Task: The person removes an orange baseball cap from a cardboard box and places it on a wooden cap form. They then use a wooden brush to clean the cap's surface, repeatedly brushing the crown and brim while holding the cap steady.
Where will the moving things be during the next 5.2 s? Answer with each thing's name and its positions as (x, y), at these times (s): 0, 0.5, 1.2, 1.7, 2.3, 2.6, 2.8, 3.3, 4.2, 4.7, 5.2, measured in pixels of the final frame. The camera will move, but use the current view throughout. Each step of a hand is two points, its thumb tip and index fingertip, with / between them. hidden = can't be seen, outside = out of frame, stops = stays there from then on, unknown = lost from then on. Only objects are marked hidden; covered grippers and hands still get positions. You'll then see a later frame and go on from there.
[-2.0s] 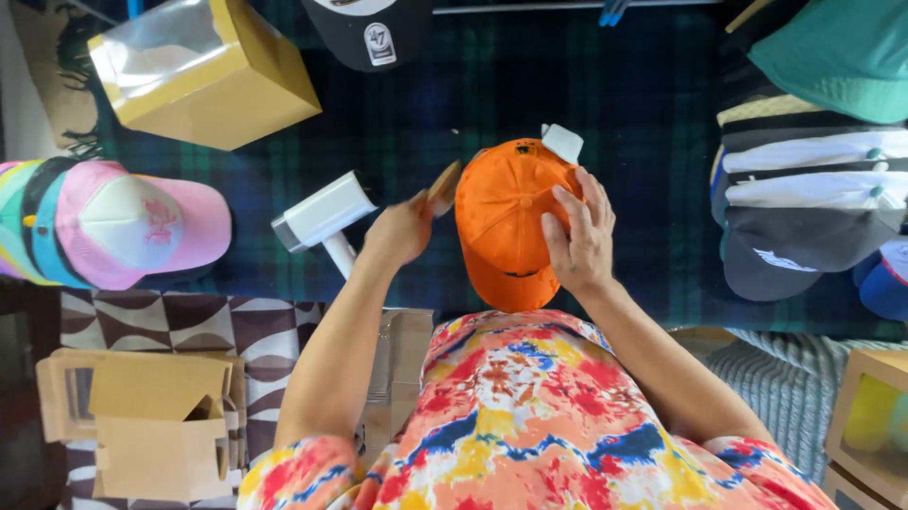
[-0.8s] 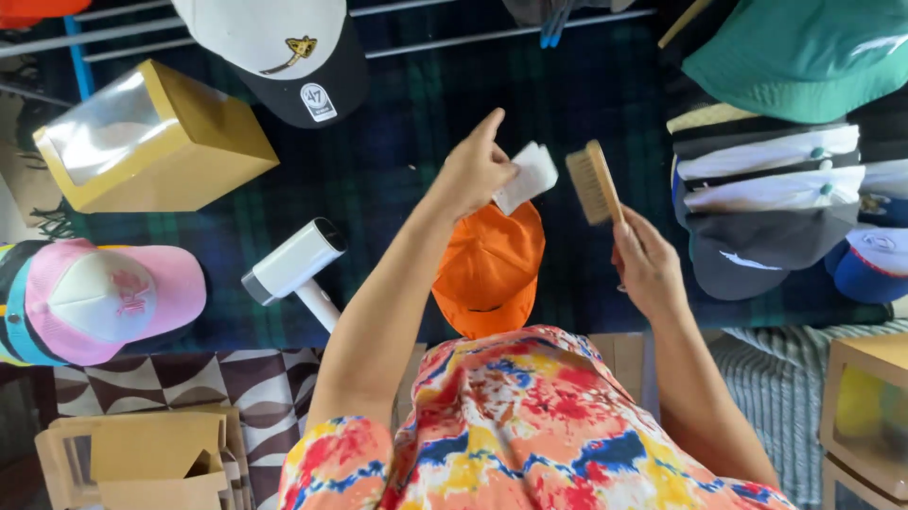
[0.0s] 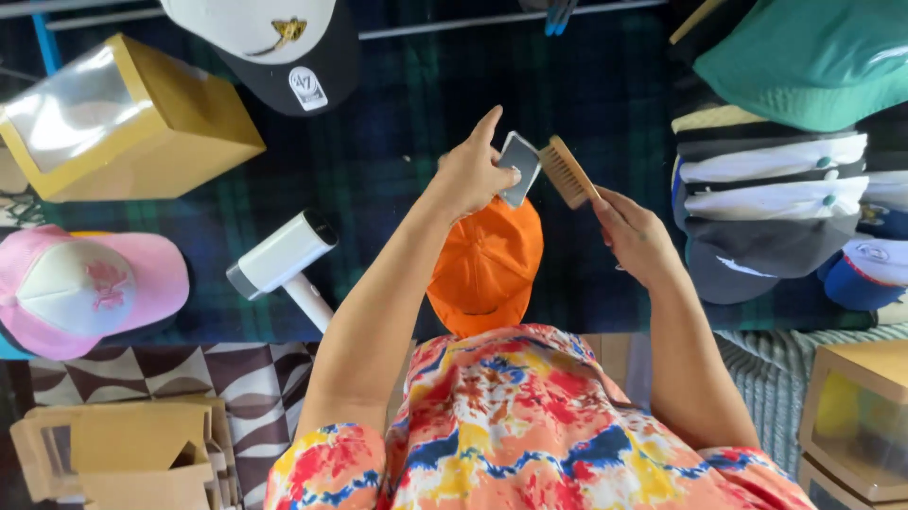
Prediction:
wooden brush: (570, 174) (497, 159) (562, 221) (538, 232) (563, 261) (586, 222) (558, 243) (558, 245) (480, 356) (440, 346) (474, 347)
black and white hang tags: (518, 169) (496, 241) (476, 180) (510, 187) stops
left hand: (517, 177)/(492, 107) (488, 263)/(506, 253) (457, 175)/(454, 139) (425, 291)/(401, 267) (450, 305)/(448, 301) (449, 306)/(448, 302) (451, 306)/(450, 302) (452, 306)/(450, 304) (442, 307)/(443, 308) (393, 309)/(430, 311) (440, 299)/(447, 305)
right hand: (596, 198)/(591, 191) (539, 179)/(530, 157) (576, 255)/(572, 262) (565, 271)/(562, 276) (557, 303)/(563, 301) (582, 267)/(591, 272) (557, 282)/(549, 290) (558, 295)/(574, 299) (517, 368)/(533, 355) (463, 360)/(483, 349) (515, 358)/(523, 349)

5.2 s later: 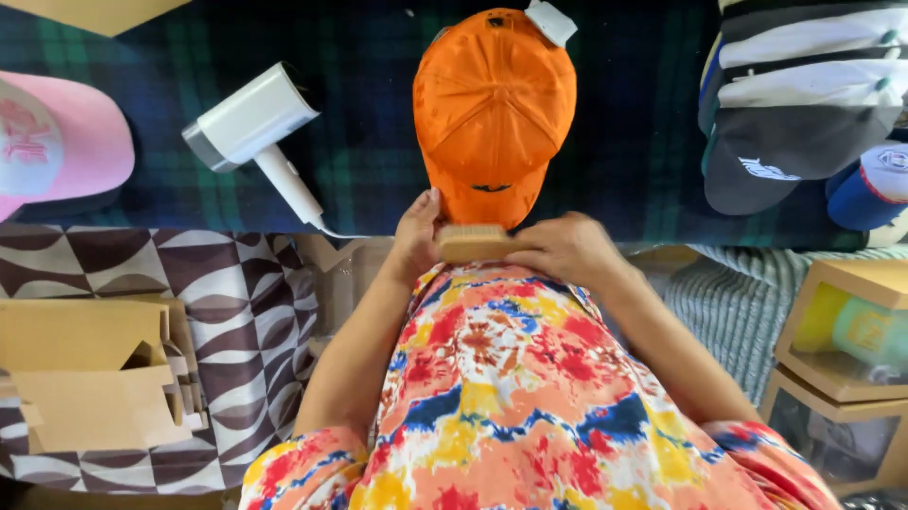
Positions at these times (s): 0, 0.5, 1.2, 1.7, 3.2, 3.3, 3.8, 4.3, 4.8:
wooden brush: (478, 244) (481, 251) (602, 162) (466, 245) (479, 205) (524, 168) (488, 203) (574, 117) (549, 137)
left hand: (440, 197)/(447, 206) (438, 196)/(444, 206) (436, 195)/(443, 206) (418, 196)/(441, 210) (445, 205)/(447, 213) stops
right hand: (524, 256)/(531, 249) (521, 243)/(528, 239) (614, 195)/(633, 183) (508, 258)/(522, 248) (522, 227)/(532, 223) (557, 207)/(573, 201) (535, 209)/(557, 201) (586, 173)/(578, 182) (575, 187)/(578, 172)

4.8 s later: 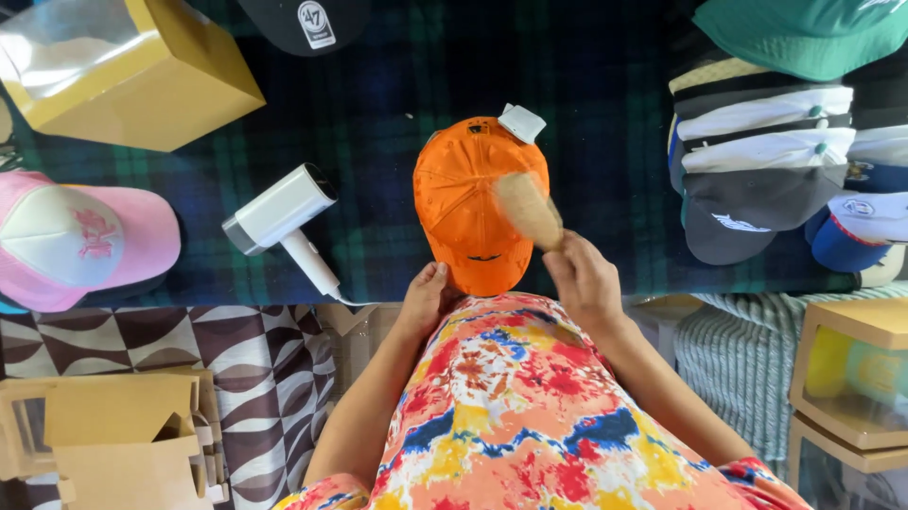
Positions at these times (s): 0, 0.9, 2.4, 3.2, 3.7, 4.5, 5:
wooden brush: (529, 211) (560, 176) (548, 139) (472, 101) (498, 101) (441, 108) (495, 150)
black and white hang tags: (521, 123) (521, 123) (521, 172) (513, 152) (514, 153) (519, 152) (532, 141)
left hand: (446, 267)/(452, 275) (456, 141)/(434, 138) (508, 211)/(517, 205) (445, 151)/(451, 169) (474, 99)/(460, 123) (421, 116)/(407, 140) (454, 158)/(428, 175)
right hand: (555, 252)/(557, 238) (582, 210)/(572, 206) (581, 173)/(568, 169) (493, 190)/(492, 168) (498, 193)/(495, 174) (499, 191)/(495, 173) (515, 177)/(517, 174)

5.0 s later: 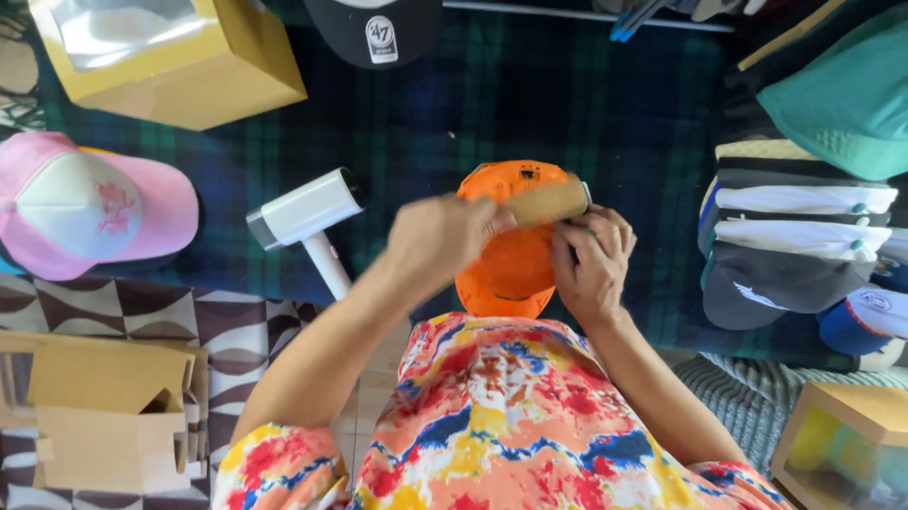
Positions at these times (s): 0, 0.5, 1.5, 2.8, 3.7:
wooden brush: (543, 204) (481, 168) (529, 144) (440, 223) (506, 228)
black and white hang tags: (582, 200) (572, 203) (573, 201) (564, 166) (564, 166)
left hand: (502, 207)/(470, 214) (453, 192)/(439, 205) (511, 140)/(494, 157) (427, 254)/(428, 271) (464, 260)/(451, 261)
right hand: (556, 230)/(559, 227) (551, 234)/(556, 229) (547, 232)/(554, 228) (533, 247)/(549, 219) (531, 249)/(549, 217)

